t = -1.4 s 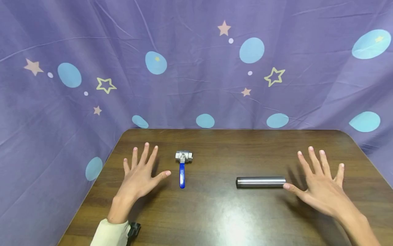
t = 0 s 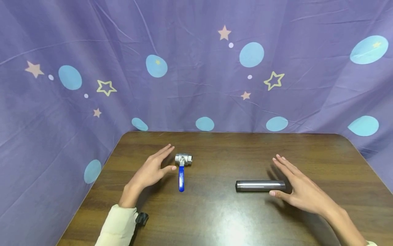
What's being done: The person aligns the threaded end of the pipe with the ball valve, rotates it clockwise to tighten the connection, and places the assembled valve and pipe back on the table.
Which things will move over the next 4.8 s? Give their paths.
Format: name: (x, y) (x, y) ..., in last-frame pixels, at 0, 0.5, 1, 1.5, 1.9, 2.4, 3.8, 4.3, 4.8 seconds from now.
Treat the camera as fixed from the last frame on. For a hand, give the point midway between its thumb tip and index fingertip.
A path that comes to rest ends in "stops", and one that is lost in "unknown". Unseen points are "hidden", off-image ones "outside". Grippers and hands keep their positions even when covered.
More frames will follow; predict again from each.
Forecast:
metal ball valve with blue handle: (182, 163) (182, 163) (182, 163) (183, 163) (183, 163) (182, 163) (186, 164) (196, 162) (202, 161)
threaded steel pipe: (262, 186) (262, 186) (262, 186) (262, 186) (262, 186) (261, 185) (263, 172) (256, 166) (252, 162)
left hand: (170, 157) (172, 155) (174, 157) (177, 158) (178, 158) (178, 157) (181, 159) (190, 157) (197, 156)
right hand: (266, 175) (262, 179) (262, 184) (262, 185) (262, 186) (262, 186) (267, 172) (260, 165) (258, 161)

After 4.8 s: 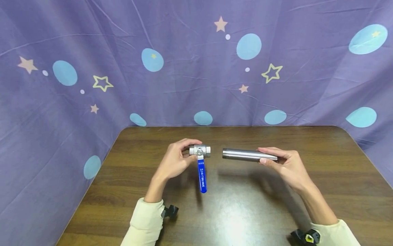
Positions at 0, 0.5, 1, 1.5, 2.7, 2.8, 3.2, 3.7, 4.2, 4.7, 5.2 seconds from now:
threaded steel pipe: (250, 156) (246, 153) (243, 152) (242, 151) (241, 152) stops
right hand: (255, 154) (251, 152) (249, 151) (247, 151) (245, 150) (245, 149) (244, 151) (246, 152) (244, 151) stops

